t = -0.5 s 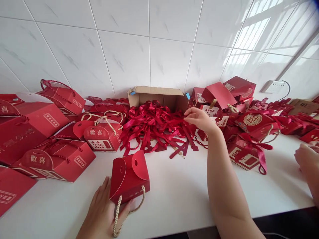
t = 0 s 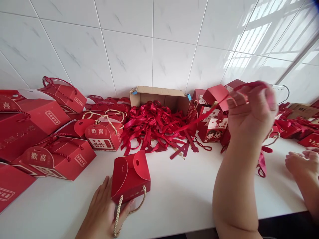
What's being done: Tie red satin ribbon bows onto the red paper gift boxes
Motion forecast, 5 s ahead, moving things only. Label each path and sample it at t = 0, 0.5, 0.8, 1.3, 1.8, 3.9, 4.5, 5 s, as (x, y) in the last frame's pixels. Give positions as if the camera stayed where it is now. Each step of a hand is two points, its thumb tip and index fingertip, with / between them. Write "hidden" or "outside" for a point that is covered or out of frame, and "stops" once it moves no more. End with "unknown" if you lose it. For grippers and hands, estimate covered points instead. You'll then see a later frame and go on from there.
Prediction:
red gift box with gold rope handle: hidden (131, 177) (131, 177) (132, 180) (132, 180) (126, 183) (128, 189) (129, 194)
red satin ribbon: (212, 110) (224, 131) (192, 155) (177, 162) (171, 161) hidden (142, 186) (147, 190)
right hand: (253, 91)/(255, 90) (231, 100)/(228, 108) (170, 147)/(179, 151) (161, 162)/(169, 163) (154, 159)/(162, 162) unknown

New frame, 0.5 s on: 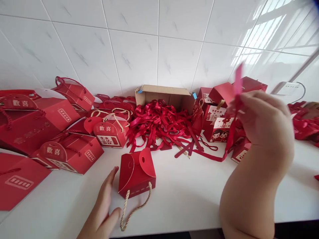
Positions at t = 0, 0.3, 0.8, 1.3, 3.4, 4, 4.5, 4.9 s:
red gift box with gold rope handle: (137, 173) (137, 173) (137, 176) (137, 176) (132, 179) (133, 185) (133, 190) (137, 191)
red satin ribbon: (232, 129) (197, 153) (182, 160) (177, 159) hidden (148, 181) (152, 186) (154, 185)
left hand: (118, 198)/(115, 171) (118, 186)/(115, 160) (131, 173)/(134, 155) (132, 170)/(139, 156) (129, 174)/(126, 162) (112, 166)/(125, 165) (118, 168)/(131, 161) (118, 166)/(132, 162)
right hand: (240, 97)/(237, 106) (175, 145)/(185, 149) (167, 159)/(174, 161) (159, 156)/(168, 160) unknown

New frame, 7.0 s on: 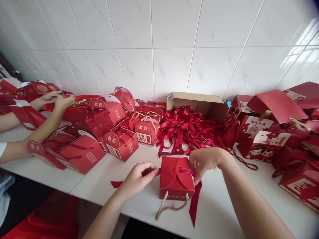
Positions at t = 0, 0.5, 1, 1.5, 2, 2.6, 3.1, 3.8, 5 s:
red gift box with gold rope handle: (176, 177) (175, 178) (175, 178) (175, 178) (173, 182) (172, 188) (176, 191) (179, 196) (182, 196)
red satin ribbon: (178, 170) (176, 171) (174, 167) (176, 165) (175, 167) (174, 170) (179, 173) (183, 176) (186, 176)
left hand: (159, 169)/(157, 178) (158, 193)/(164, 183) (146, 167)/(147, 159) (135, 144)/(139, 141) (151, 126)/(156, 122) (160, 114)/(167, 108) (162, 112)/(169, 107) (169, 111)/(168, 114) (173, 121)/(175, 111)
right hand: (198, 187)/(202, 177) (204, 201)/(198, 208) (200, 180)/(190, 179) (223, 156)/(217, 157) (213, 132)/(209, 130) (215, 128)/(214, 143) (222, 126)/(221, 142) (222, 131)/(220, 136) (237, 125)/(234, 133)

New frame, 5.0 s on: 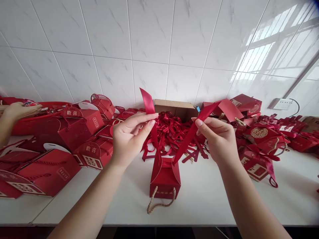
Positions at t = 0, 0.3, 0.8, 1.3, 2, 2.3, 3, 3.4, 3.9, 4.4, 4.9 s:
red satin ribbon: (167, 163) (165, 163) (166, 163) (166, 162) (167, 162) (167, 161) (170, 137) (168, 143) (164, 148) (164, 150) (168, 166)
left hand: (155, 123)/(156, 116) (158, 122)/(158, 111) (159, 123)/(161, 113) (159, 128)/(162, 120) (158, 129)/(160, 120) (157, 124)/(158, 114) (169, 131)/(166, 123) (168, 137)/(168, 140) (163, 142)/(163, 137) (159, 145)/(167, 138) (118, 161)/(124, 158)
right hand: (196, 122)/(196, 128) (195, 122)/(194, 122) (194, 119)/(192, 121) (196, 118)/(194, 120) (200, 117)/(196, 118) (198, 116)/(195, 118) (180, 122)/(175, 126) (169, 142)/(167, 143) (173, 142)/(163, 142) (174, 146)/(162, 141) (215, 167)/(212, 172)

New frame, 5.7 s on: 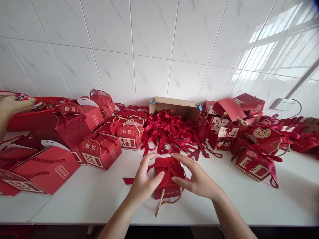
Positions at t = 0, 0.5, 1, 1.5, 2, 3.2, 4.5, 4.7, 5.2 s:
red satin ribbon: (168, 169) (168, 168) (170, 168) (171, 168) (171, 169) (174, 159) (168, 161) (167, 159) (176, 159)
left hand: (162, 170)/(160, 156) (163, 170)/(161, 157) (164, 171)/(158, 173) (162, 168)/(161, 172) (163, 167)/(158, 172) (171, 154)/(170, 146) (168, 158)/(164, 169) (177, 149)/(177, 162) (177, 155)/(175, 156)
right hand: (173, 179)/(170, 155) (173, 179)/(172, 152) (182, 168)/(186, 177) (183, 166)/(193, 175) (185, 168)/(193, 176) (177, 161)/(173, 158) (173, 164)/(170, 165) (172, 168)/(169, 168) (175, 162)/(176, 175)

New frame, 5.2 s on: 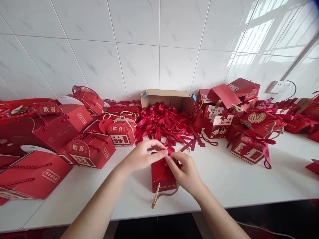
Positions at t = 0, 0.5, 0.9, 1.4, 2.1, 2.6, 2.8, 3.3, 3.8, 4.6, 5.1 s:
red gift box with gold rope handle: (164, 174) (163, 174) (163, 174) (163, 174) (164, 176) (163, 175) (163, 176) (161, 179) stops
red satin ribbon: (168, 153) (164, 156) (166, 155) (163, 156) (165, 159) (165, 155) (166, 155) (164, 170) stops
left hand: (169, 150)/(168, 150) (160, 153)/(159, 157) (164, 158)/(165, 155) (164, 160)/(162, 161) (162, 159)/(163, 159) (162, 155)/(162, 153) (165, 162)/(166, 161) (160, 164)/(163, 166) (159, 164)/(162, 166) (155, 157)/(156, 161) (160, 167)/(156, 167)
right hand: (167, 156)/(169, 169) (168, 157)/(169, 165) (168, 156)/(169, 164) (168, 157)/(169, 155) (169, 161)/(166, 163) (167, 157)/(163, 163) (166, 160)/(163, 166) (175, 164)/(171, 159) (170, 165)/(163, 155) (168, 172)/(154, 174) (169, 172)/(154, 174)

